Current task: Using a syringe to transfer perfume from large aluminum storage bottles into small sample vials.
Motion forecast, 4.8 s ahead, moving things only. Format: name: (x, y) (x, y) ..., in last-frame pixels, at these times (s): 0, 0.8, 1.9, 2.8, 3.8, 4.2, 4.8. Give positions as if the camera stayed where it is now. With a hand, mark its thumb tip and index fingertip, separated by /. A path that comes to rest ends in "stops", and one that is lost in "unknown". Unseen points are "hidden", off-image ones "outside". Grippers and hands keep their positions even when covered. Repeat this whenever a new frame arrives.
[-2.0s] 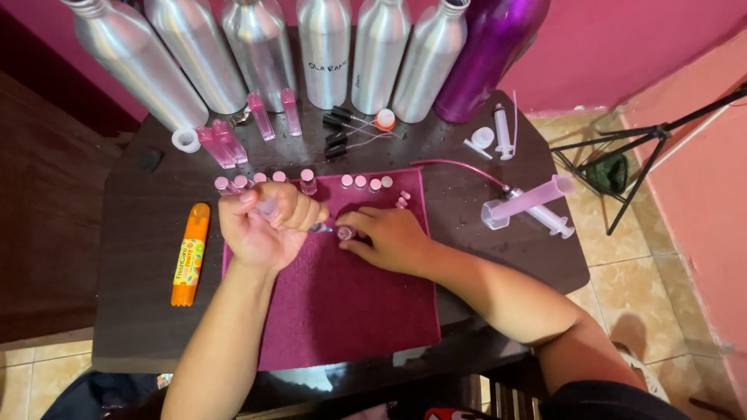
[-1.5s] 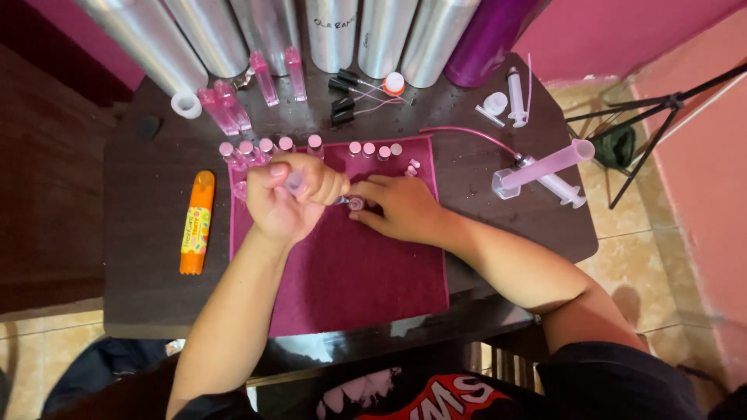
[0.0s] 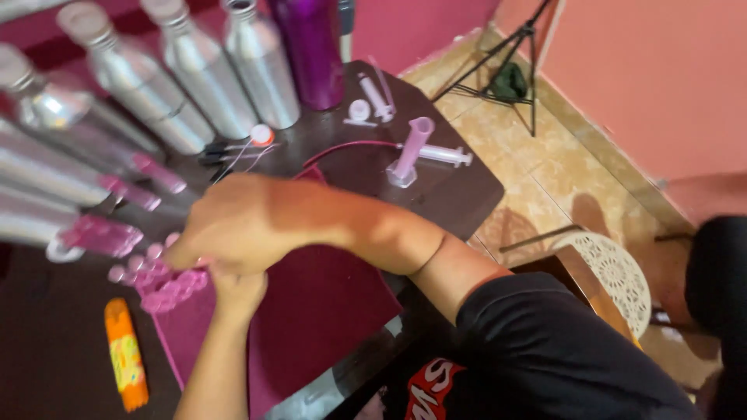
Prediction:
clear plastic syringe: hidden hidden hidden (234, 212) (271, 202) (267, 206) (255, 215)
small clear glass vial: hidden (270, 253) hidden hidden (260, 267) (264, 263) (222, 321)
left hand: (269, 245)/(261, 241) (265, 227)/(261, 208) (255, 213)/(248, 206) (264, 227)/(254, 193) (306, 255)/(292, 242) (310, 263)/(288, 255) (279, 271)/(261, 259)
right hand: (212, 268)/(207, 263) (160, 252)/(132, 234) (163, 228)/(173, 216) (236, 222)/(208, 212) (263, 158)/(263, 168) (261, 166)/(247, 164) (244, 222)/(229, 180)

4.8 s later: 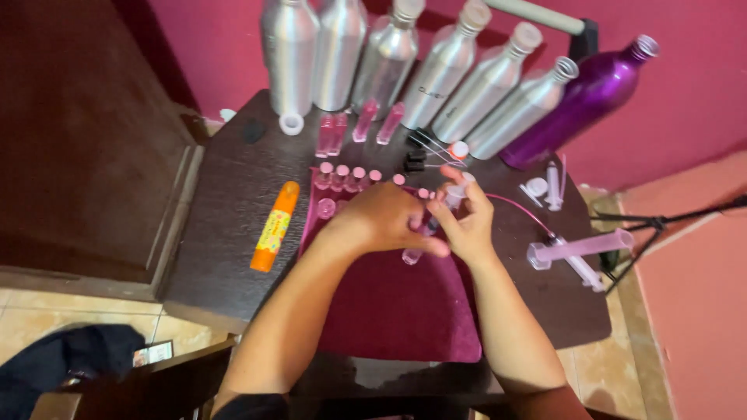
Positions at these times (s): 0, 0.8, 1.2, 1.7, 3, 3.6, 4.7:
clear plastic syringe: (447, 204) (434, 204) (430, 207) (423, 217) (414, 205) (404, 212) (398, 206)
left hand: (445, 257)/(417, 237) (438, 189)/(443, 188) (441, 187)/(447, 192) (444, 188)/(441, 198) (427, 175)/(434, 180) (411, 164)/(420, 175) (396, 159)/(411, 166)
right hand: (429, 202)/(444, 168) (410, 202)/(416, 209) (409, 205)/(421, 222) (400, 284)/(422, 260) (404, 201)/(410, 214) (396, 206)/(398, 218) (383, 215)/(393, 226)

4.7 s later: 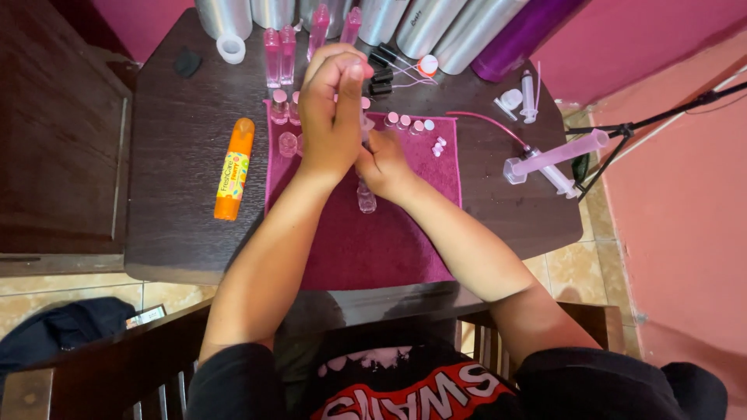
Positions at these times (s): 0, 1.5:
right hand: (351, 143)/(363, 155) (358, 226)/(366, 191)

